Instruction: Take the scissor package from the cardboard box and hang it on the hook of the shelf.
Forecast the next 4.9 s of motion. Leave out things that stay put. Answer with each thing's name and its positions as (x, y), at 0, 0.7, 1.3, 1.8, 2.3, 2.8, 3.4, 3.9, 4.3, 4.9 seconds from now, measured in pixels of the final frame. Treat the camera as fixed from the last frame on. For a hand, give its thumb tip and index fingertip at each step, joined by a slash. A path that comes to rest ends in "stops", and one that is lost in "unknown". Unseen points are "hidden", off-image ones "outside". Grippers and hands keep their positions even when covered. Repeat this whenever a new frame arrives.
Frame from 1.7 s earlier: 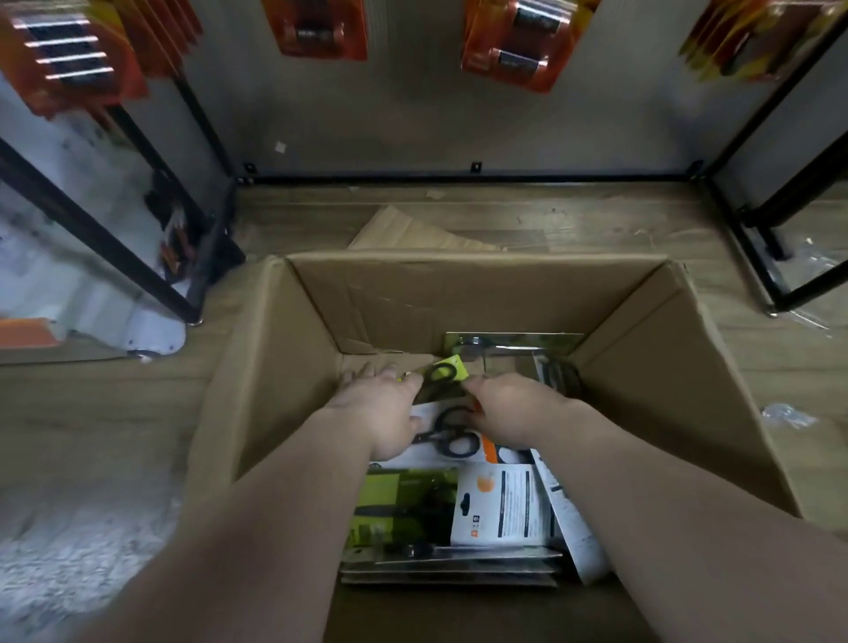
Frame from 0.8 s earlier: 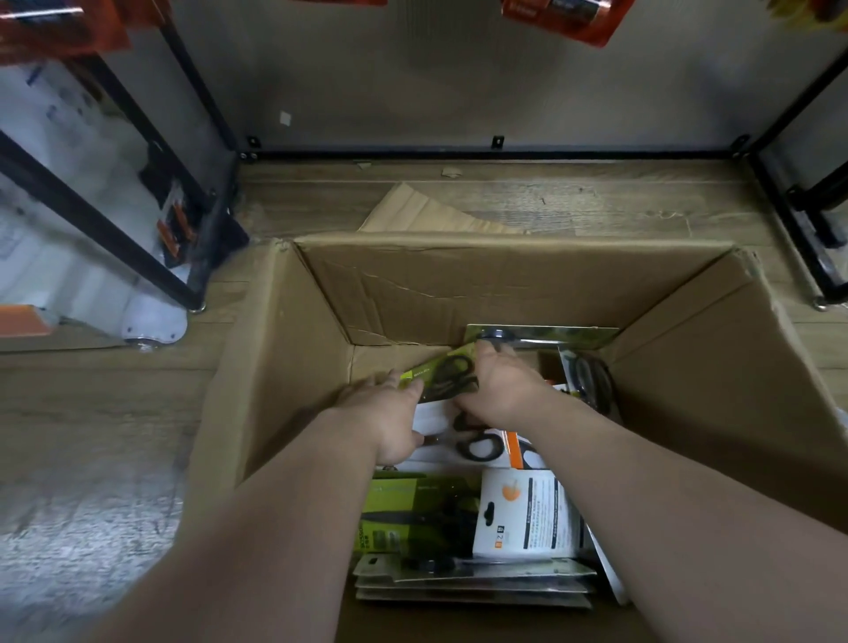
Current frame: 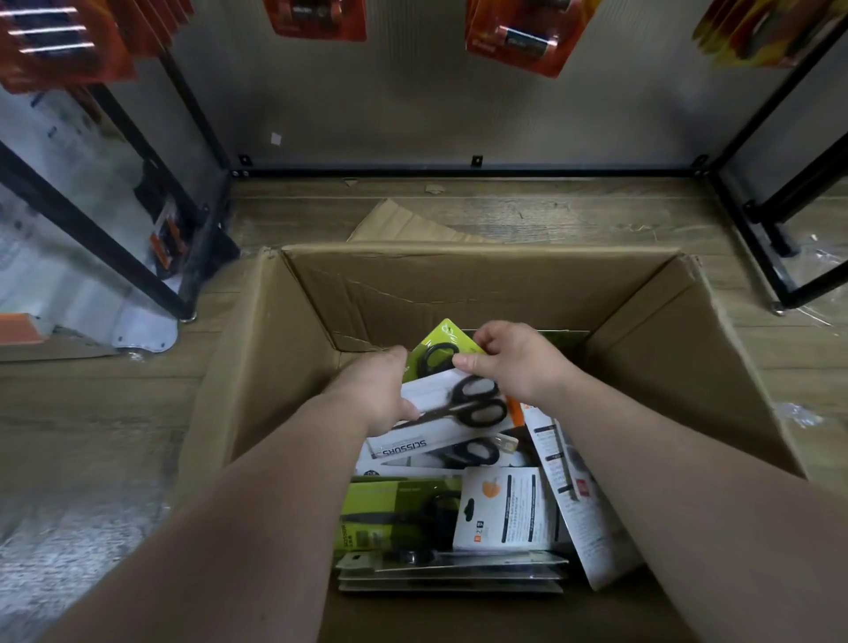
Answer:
white scissors package with orange stripe: (437, 415) (426, 384) (434, 408) (425, 424) (432, 424) (430, 436) (439, 429) (464, 393) (444, 387) (429, 393)
white scissors package with grey label: hidden (437, 434) (437, 452) (397, 478) (428, 473) hidden hidden (441, 433) (431, 438) (406, 436)
green scissors package: (435, 358) (438, 323) (445, 346) (439, 355) (447, 354) (447, 359) hidden hidden hidden (437, 341)
left hand: (418, 410)/(401, 378) (411, 362)/(398, 350) (420, 395)/(419, 371) (409, 406)/(415, 365) (420, 411)/(425, 364) (426, 448)/(417, 378) (419, 419)/(451, 374) (412, 389)/(389, 342) (414, 376)/(379, 369) (393, 373)/(380, 362)
right hand: (450, 357)/(465, 349) (512, 286)/(500, 337) (518, 365)/(507, 354) (490, 352)/(479, 345) (463, 391)/(475, 346) (464, 402)/(469, 384) (453, 424)/(454, 373) (468, 401)/(482, 388) (459, 397)/(472, 383) (427, 379)/(439, 353)

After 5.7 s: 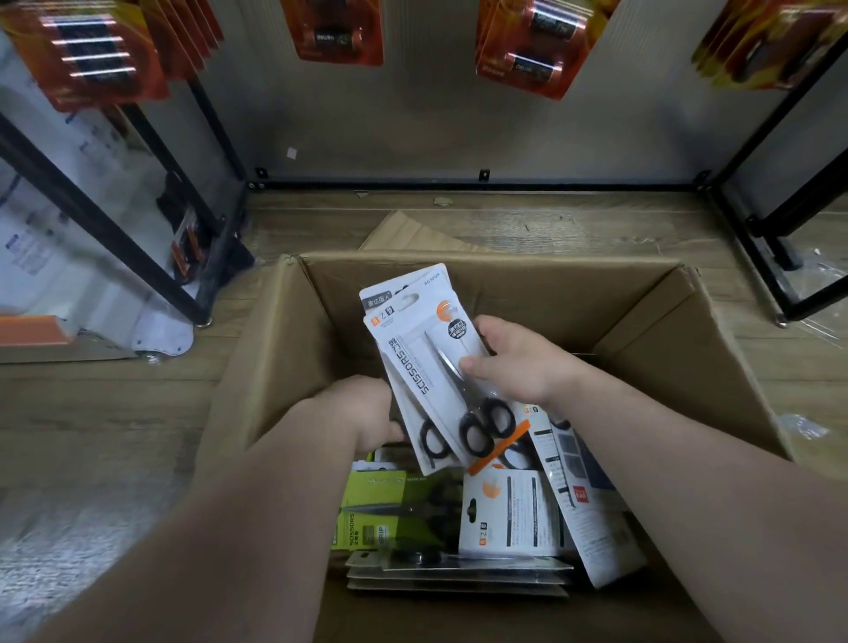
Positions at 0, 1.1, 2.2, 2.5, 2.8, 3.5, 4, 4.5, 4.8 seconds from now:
white scissors package with orange stripe: (448, 375) (499, 345) hidden hidden hidden hidden hidden hidden hidden
white scissors package with grey label: (413, 404) (453, 360) hidden hidden hidden hidden hidden hidden hidden
left hand: (409, 429)/(398, 405) (504, 365)/(493, 361) unknown
right hand: (462, 360)/(454, 349) (514, 326)/(493, 312) unknown

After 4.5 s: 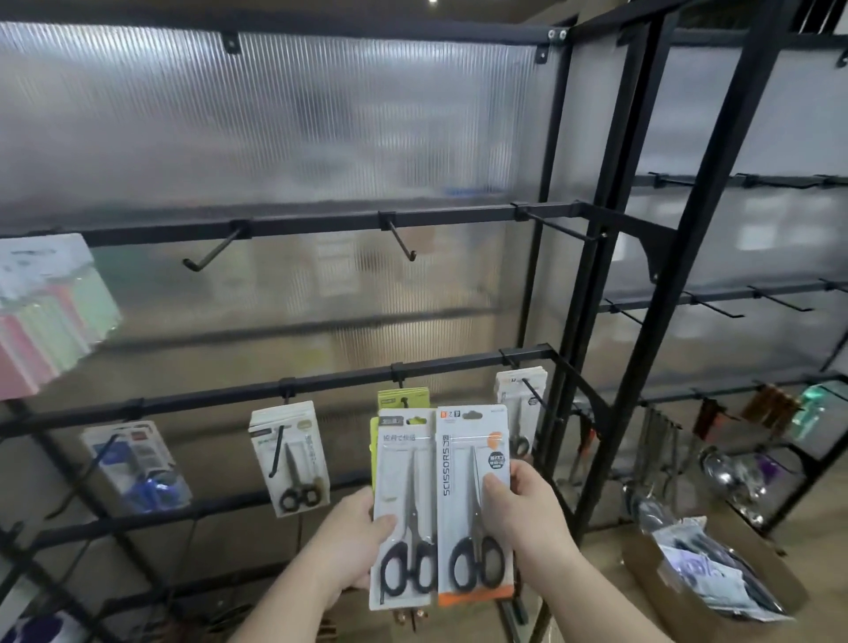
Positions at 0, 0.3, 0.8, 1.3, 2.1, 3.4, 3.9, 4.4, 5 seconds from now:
white scissors package with orange stripe: (474, 504) (561, 503) (570, 493) (540, 463) (518, 419) stops
white scissors package with grey label: (404, 509) (427, 516) (442, 497) (453, 485) (457, 493) (261, 565) (263, 561) (274, 543) (291, 474)
green scissors package: (375, 457) (391, 460) (406, 450) (420, 443) (420, 452) (160, 570) (161, 571) (159, 574) (170, 559)
left hand: (390, 509)/(412, 498) (403, 524)/(424, 514) (421, 508)/(441, 497) (433, 495)/(451, 483) (435, 506)/(451, 495) (119, 594)/(123, 612) (120, 593)/(125, 609) (118, 599)/(131, 602) (136, 578)/(148, 586)
right hand: (491, 478)/(482, 477) (578, 481)/(572, 482) (580, 471)/(574, 469) (551, 442)/(548, 450) (521, 461)/(516, 481) (278, 554)/(273, 563) (276, 548)/(281, 563) (287, 530)/(295, 550) (302, 470)/(309, 483)

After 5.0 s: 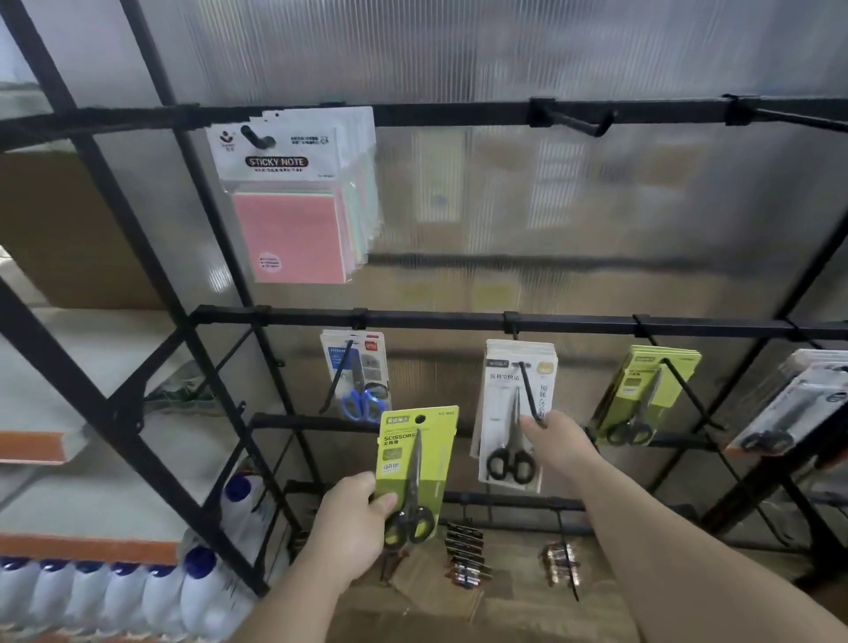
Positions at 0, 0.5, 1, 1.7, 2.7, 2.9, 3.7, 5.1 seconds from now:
green scissors package: (413, 477) (490, 504) (720, 525) (701, 495) (648, 405) (643, 401) (643, 401) hidden
left hand: (391, 489)/(402, 501) (469, 520)/(482, 530) (616, 548)/(601, 549) (564, 506)/(551, 500) (542, 513)/(522, 498) (544, 522)/(520, 499) (374, 576)/(368, 542) outside
right hand: (527, 416)/(530, 431) (520, 498)/(507, 498) (740, 517)/(725, 517) (715, 479)/(727, 505) (674, 393)/(663, 411) (673, 415)/(675, 426) (470, 606)/(492, 581) outside

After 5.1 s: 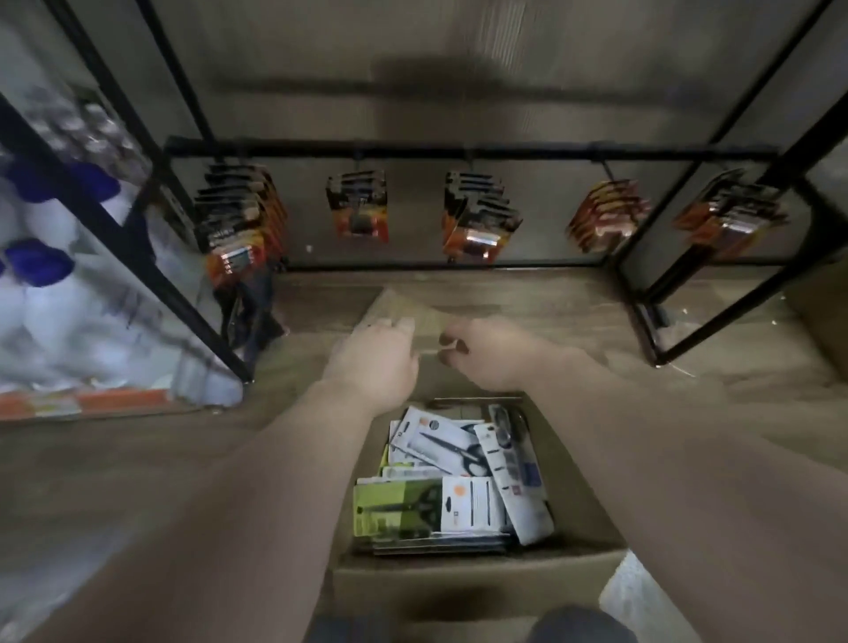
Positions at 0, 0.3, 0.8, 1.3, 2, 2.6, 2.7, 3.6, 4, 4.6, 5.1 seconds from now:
green scissors package: (398, 508) (398, 508) (398, 508) (401, 506) (432, 460) (422, 479) (423, 479) (447, 463) (438, 460) (438, 463) (438, 449)
white scissors package with orange stripe: hidden hidden hidden hidden (449, 485) (451, 485) (454, 483) (470, 488) (461, 487) stops
green scissors package: hidden hidden hidden hidden hidden hidden hidden (500, 494) (482, 506) stops
left hand: (415, 356)/(405, 343) (420, 405)/(411, 394) (405, 444)/(402, 433) (397, 446)/(394, 439) (414, 442)/(406, 412) (412, 473)/(413, 450) (412, 474)/(413, 451) (411, 457)/(402, 438) (424, 448)/(421, 411) (417, 441)/(406, 410) (431, 454)/(422, 446)
right hand: (439, 353)/(442, 345) (443, 404)/(446, 401) (426, 464)/(429, 452) (417, 495)/(413, 476) (444, 433)/(439, 422) (463, 412)/(463, 416) (475, 421)/(475, 430) (451, 446)/(456, 432) (448, 446)/(447, 440) stops

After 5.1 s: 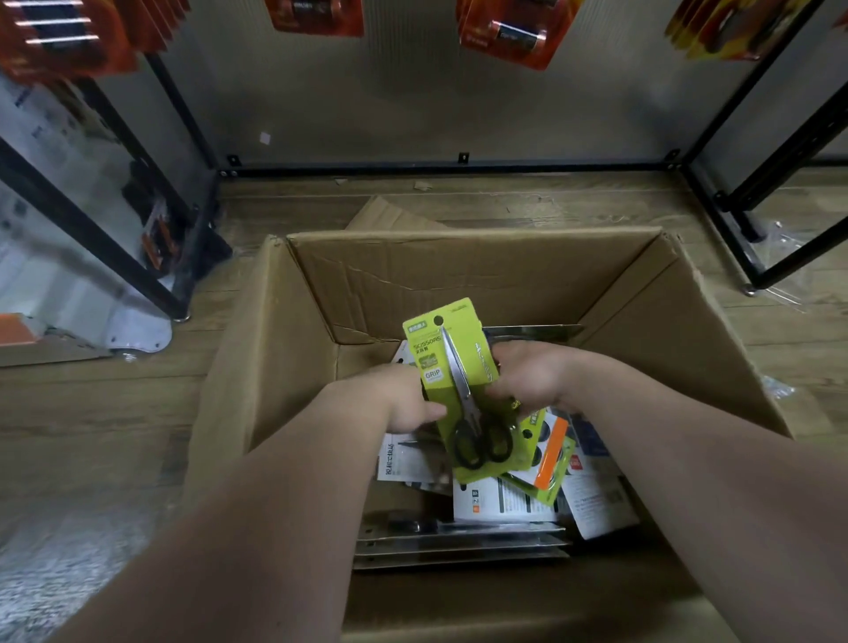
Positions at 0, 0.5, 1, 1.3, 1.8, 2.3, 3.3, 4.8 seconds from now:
green scissors package: (461, 388) (437, 400) (432, 393) (421, 396) (422, 395) (412, 390) (412, 393) (400, 350)
green scissors package: (525, 435) (525, 435) (525, 435) (489, 422) (475, 437) (462, 424) (462, 413) (410, 385)
white scissors package with orange stripe: (543, 453) (543, 453) (543, 453) (543, 453) (543, 453) (543, 453) (543, 453) (532, 419)
left hand: (444, 406)/(429, 397) (412, 401)/(409, 395) (410, 397)/(417, 397) (399, 395)/(401, 396) (400, 396)/(403, 394) (392, 389)/(399, 391) (407, 401)/(435, 404) (382, 385)/(407, 375)
right hand: (480, 393)/(467, 384) (459, 375)/(459, 378) (467, 376)/(466, 378) (497, 397)/(501, 388) (497, 428)/(503, 415) (495, 400)/(475, 385) (471, 325)/(466, 321) (532, 404)/(552, 400)

